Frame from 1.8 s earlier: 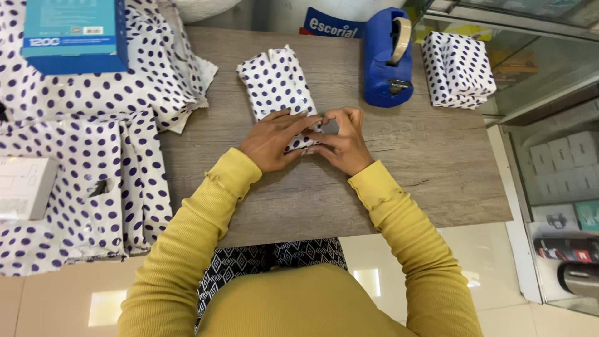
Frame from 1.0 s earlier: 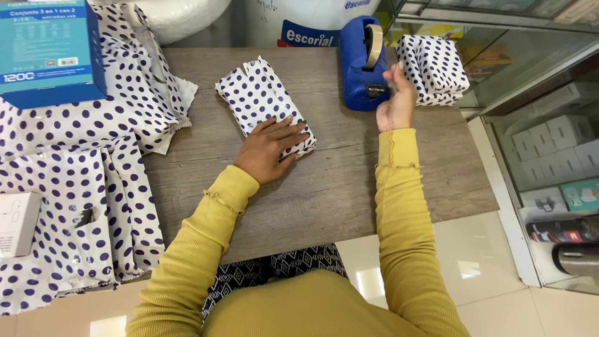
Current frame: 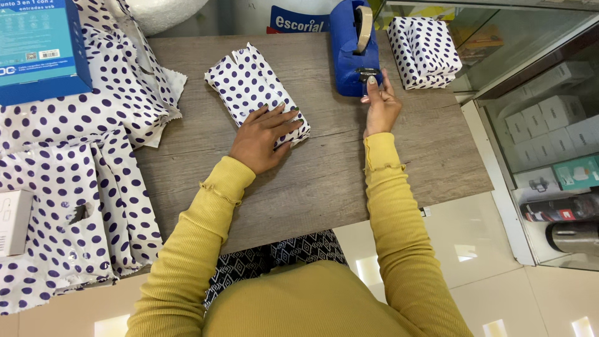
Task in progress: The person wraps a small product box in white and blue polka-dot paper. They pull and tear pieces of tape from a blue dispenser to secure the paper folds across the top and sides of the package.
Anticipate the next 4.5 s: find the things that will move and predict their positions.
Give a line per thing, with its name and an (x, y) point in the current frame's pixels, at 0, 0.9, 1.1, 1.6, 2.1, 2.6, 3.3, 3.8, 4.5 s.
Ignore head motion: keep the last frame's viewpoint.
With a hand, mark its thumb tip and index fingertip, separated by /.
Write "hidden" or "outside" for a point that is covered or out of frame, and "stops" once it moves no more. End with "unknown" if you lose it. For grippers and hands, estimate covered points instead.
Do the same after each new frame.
box partly wrapped in polka-dot paper: (256, 96) (257, 96) (258, 96) (256, 99) (250, 103) (254, 108) stops
piece of clear tape: hidden hidden hidden (371, 81) (328, 92) (289, 101) (297, 93) (295, 99) (293, 101)
left hand: (290, 145)/(302, 124) (291, 145)/(302, 124) (291, 145)/(302, 125) (290, 145)/(301, 124) (287, 148)/(272, 85) (290, 123)/(278, 97) (297, 106)/(297, 85) (296, 105)/(297, 92) (295, 108)/(296, 94)
right hand: (369, 80)/(362, 99) (370, 76)/(365, 94) (369, 75)/(365, 95) (382, 91)/(366, 101) (286, 153)/(298, 96) (289, 148)/(292, 96) (289, 146)/(289, 106) (289, 148)/(287, 109) (287, 149)/(286, 114)

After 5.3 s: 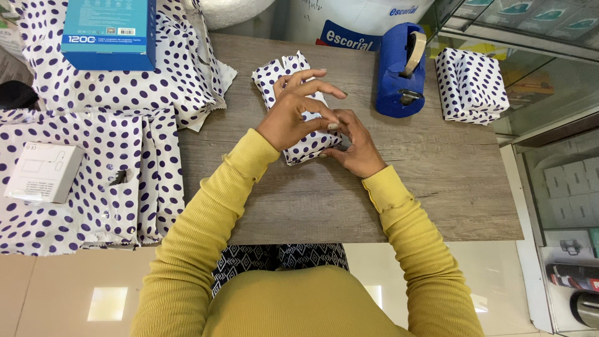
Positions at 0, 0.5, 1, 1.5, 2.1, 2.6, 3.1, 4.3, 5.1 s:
piece of clear tape: (335, 124) (334, 136) (322, 126) (328, 108) (329, 113) (329, 113) (356, 114) (320, 154) (319, 153)
left hand: (338, 124)/(337, 122) (337, 136)/(333, 136) (282, 105)/(318, 120) (310, 152)/(331, 116) (309, 153)/(331, 118) (308, 156)/(331, 117) (310, 154)/(326, 115) (310, 155)/(323, 133) (306, 157)/(313, 150)
right hand: (319, 151)/(329, 114) (320, 151)/(331, 106) (321, 144)/(364, 89) (319, 145)/(365, 91) (334, 121)/(338, 127) (339, 122)/(339, 134) (369, 127)/(368, 132) (332, 158)/(336, 160) (333, 155)/(336, 156)

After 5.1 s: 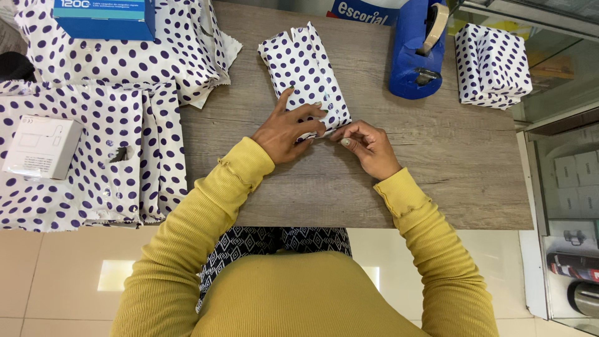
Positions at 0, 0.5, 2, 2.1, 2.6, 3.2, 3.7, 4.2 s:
left hand: (313, 141)/(321, 133) (312, 140)/(320, 138) (321, 138)/(318, 134) (324, 129)/(315, 131) (318, 125)/(309, 126) (318, 124)/(316, 122) (314, 126)/(316, 120) (305, 129)/(310, 117)
right hand: (342, 139)/(345, 141) (342, 140)/(345, 140) (339, 123)/(347, 103) (339, 124)/(343, 103) (336, 119)/(343, 107) (327, 127)/(342, 106) (337, 124)/(343, 107) (341, 124)/(342, 107)

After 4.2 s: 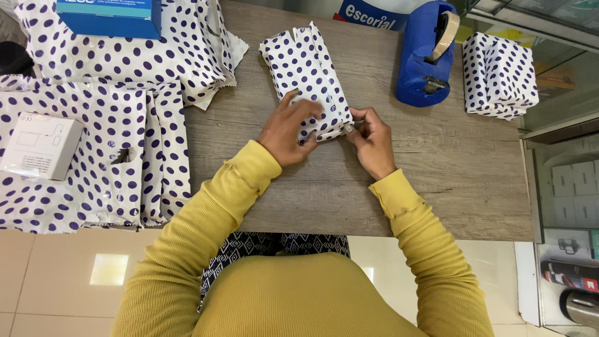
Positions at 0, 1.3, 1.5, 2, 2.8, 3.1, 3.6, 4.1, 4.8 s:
box partly wrapped in polka-dot paper: (306, 82) (341, 137) (340, 146) (338, 156) (339, 163) (341, 161) (339, 152) (340, 154) (337, 157)
left hand: (312, 134)/(319, 122) (315, 161)/(310, 129) (320, 164)/(318, 140) (324, 168)/(322, 156) (329, 174)/(320, 171) (329, 174)/(329, 174) (340, 168)/(330, 142) (346, 168)/(347, 131) (339, 159)/(336, 119)
right hand: (349, 129)/(350, 112) (359, 162)/(387, 130) (365, 170)/(374, 138) (363, 169)/(360, 149) (356, 179)/(359, 166) (368, 180)/(362, 167) (355, 164)/(372, 145) (356, 155)/(369, 134) (350, 155)/(369, 119)

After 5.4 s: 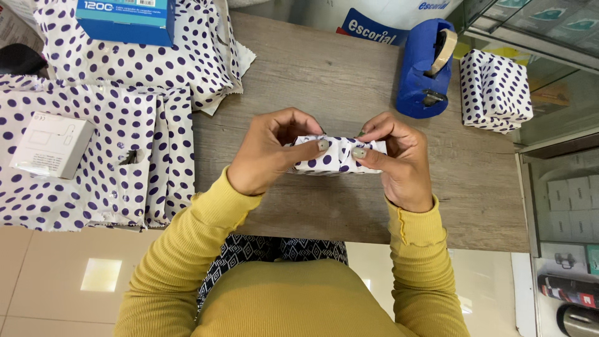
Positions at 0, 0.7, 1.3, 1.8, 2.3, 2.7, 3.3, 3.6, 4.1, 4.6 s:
box partly wrapped in polka-dot paper: (339, 155) (340, 155) (337, 153) (338, 140) (333, 148) stops
left hand: (327, 150)/(319, 136) (333, 179)/(331, 154) (326, 165)/(323, 159) (332, 145)/(338, 131) (336, 148)/(336, 129) (333, 151)/(334, 138) (339, 140)/(342, 120) (346, 151)/(344, 125) (341, 144)/(340, 130) (338, 148)/(338, 131)
right hand: (351, 153)/(363, 143) (363, 169)/(384, 141) (350, 169)/(366, 152) (355, 143)/(378, 122) (356, 143)/(359, 128) (352, 181)/(357, 142) (346, 147)/(359, 127) (344, 146)/(362, 133) (363, 145)/(354, 127) (347, 165)/(349, 139)

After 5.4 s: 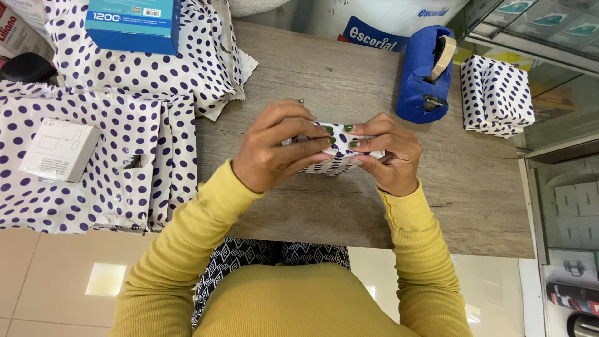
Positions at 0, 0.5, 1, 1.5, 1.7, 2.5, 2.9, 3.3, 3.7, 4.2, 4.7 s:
box partly wrapped in polka-dot paper: (335, 148) (336, 148) (337, 151) (338, 148) (339, 147) (333, 142) (334, 142) (339, 139) (334, 138) (331, 136) (328, 137)
left hand: (331, 156)/(331, 149) (330, 152)/(336, 154) (334, 167)/(344, 127) (327, 158)/(342, 151) (327, 155)/(342, 148) (336, 128)/(346, 114) (329, 122)/(347, 121) (347, 140)/(355, 100) (344, 122)/(348, 104) (342, 107)/(345, 94) (343, 106)/(346, 96)
right hand: (350, 159)/(353, 149) (347, 163)/(348, 151) (354, 161)/(354, 153) (357, 158)/(359, 145) (363, 158)/(368, 135) (358, 118)/(362, 121) (366, 123)/(358, 120) (357, 120)/(360, 104) (355, 110)/(363, 96) (348, 104)/(353, 95) (330, 95)/(330, 78)

